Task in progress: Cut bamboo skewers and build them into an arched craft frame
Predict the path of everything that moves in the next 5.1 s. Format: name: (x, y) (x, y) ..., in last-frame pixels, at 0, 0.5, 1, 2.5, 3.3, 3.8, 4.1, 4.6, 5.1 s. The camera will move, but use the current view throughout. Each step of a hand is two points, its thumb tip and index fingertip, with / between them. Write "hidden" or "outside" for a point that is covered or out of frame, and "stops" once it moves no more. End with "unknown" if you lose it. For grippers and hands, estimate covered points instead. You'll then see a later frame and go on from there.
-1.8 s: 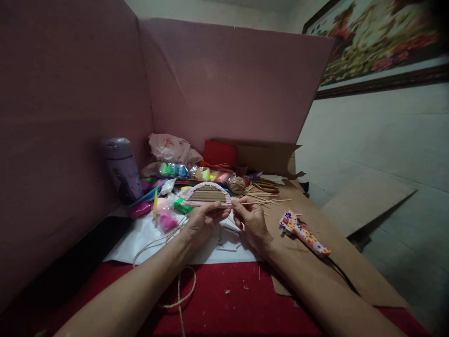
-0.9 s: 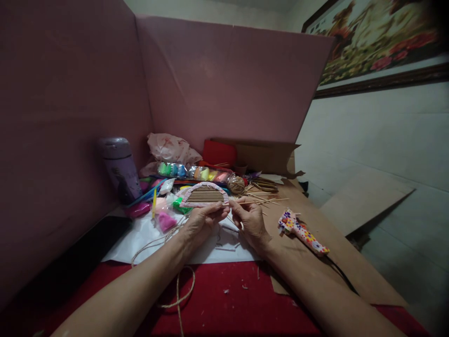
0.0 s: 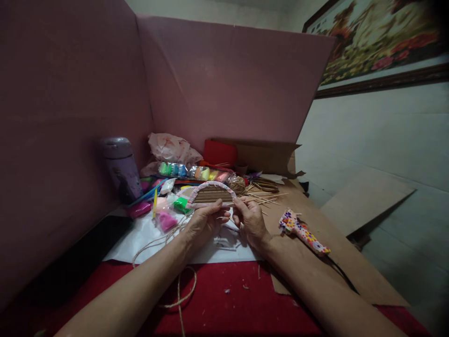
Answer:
pink-edged cardboard semicircle: (213, 195) (227, 203) (221, 231) (230, 227) (225, 215) (222, 211) (222, 211) (218, 217) (217, 219)
long bamboo skewer: (262, 198) (270, 192) (252, 184) (241, 177) (204, 189) (197, 184) (186, 179) (188, 182) (190, 182)
left hand: (223, 201)/(227, 202) (206, 186)/(215, 193) (232, 216)/(231, 211) (227, 213)/(232, 200) (221, 197)/(222, 200) (217, 191)/(219, 194) (207, 184)/(206, 190) (208, 187)/(203, 191) (208, 187)/(201, 193)
right hand: (235, 197)/(236, 204) (248, 193)/(247, 203) (234, 199)/(237, 209) (240, 197)/(239, 207) (236, 197)/(233, 209) (224, 217)/(223, 206) (225, 214)/(224, 206) (222, 222)/(221, 215) (221, 224)/(220, 218)

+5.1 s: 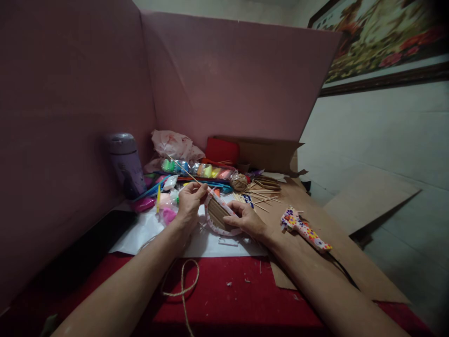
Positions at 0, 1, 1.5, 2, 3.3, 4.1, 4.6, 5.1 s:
pink-edged cardboard semicircle: (219, 214) (218, 215) (219, 214) (226, 204) (227, 208) (226, 211) (226, 215) (225, 216)
long bamboo skewer: (193, 178) (194, 178) (189, 177) (189, 181) (189, 194) (189, 194) (192, 194) (192, 197)
floral hot glue gun: (303, 228) (303, 228) (303, 228) (303, 228) (303, 228) (303, 207) (268, 189) (254, 194)
left hand: (211, 183)/(204, 189) (212, 186)/(206, 192) (210, 184)/(205, 190) (210, 190)/(208, 191) (224, 196)/(218, 199) (225, 199)/(220, 200) (227, 200)/(223, 201) (225, 201)/(221, 203)
right hand: (223, 219)/(222, 214) (223, 221)/(222, 216) (225, 218)/(223, 214) (229, 208)/(229, 203) (274, 199)/(276, 201) (299, 223)/(291, 214) (262, 197)/(274, 210) (251, 198)/(250, 214)

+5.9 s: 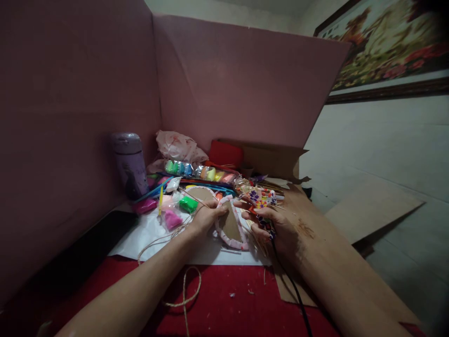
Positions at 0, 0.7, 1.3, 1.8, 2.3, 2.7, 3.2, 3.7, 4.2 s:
right hand: (256, 212)/(243, 207) (256, 218)/(254, 223) (249, 219)/(250, 225) (252, 215)/(250, 223) (251, 204)/(247, 211) (247, 213)/(250, 216) (249, 207)/(247, 211) (249, 207)/(257, 221) (249, 209)/(246, 204)

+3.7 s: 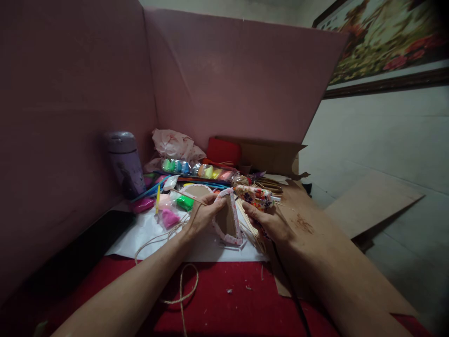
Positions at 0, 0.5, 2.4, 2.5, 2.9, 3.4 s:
pink-edged cardboard semicircle: (227, 219) (227, 219) (231, 205) (232, 202) (223, 193) (206, 189)
long bamboo skewer: (192, 198) (191, 198) hidden hidden (187, 205) (171, 186)
floral hot glue gun: (257, 199) (257, 199) (270, 197) (272, 197) (263, 205) (249, 209)
left hand: (228, 199)/(228, 205) (228, 199)/(228, 204) (227, 200)/(231, 203) (227, 201)/(230, 201) (226, 195)/(226, 201) (205, 184)/(203, 194)
right hand: (245, 203)/(254, 218) (245, 206)/(242, 201) (253, 199)/(255, 201) (254, 197)/(257, 200) (250, 201)/(251, 203) (239, 210)/(239, 229)

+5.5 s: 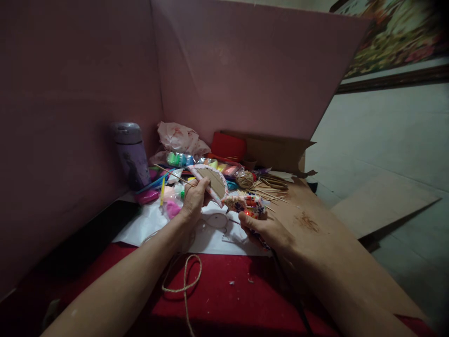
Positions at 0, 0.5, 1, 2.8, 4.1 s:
right hand: (238, 212)/(245, 231) (238, 211)/(243, 229) (238, 212)/(238, 220) (238, 213)/(240, 220) (242, 207)/(247, 225)

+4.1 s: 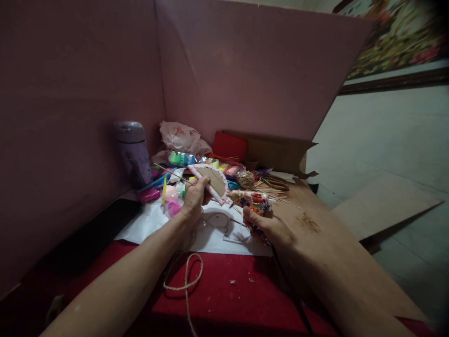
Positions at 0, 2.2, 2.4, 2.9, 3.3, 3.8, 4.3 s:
long bamboo skewer: (175, 176) hidden (295, 166) (274, 200) (274, 196) (277, 205) (274, 203)
floral hot glue gun: (254, 206) (305, 228) stops
left hand: (211, 177)/(206, 186) (220, 182)/(219, 190) (212, 177)/(215, 185) (217, 181)/(216, 182) (219, 182)/(218, 184) stops
right hand: (244, 207)/(249, 224) (197, 172)/(204, 180) (259, 164)/(260, 169) (259, 188)/(254, 186) (248, 192)/(253, 196) (244, 194)/(249, 197) (244, 195)/(248, 197)

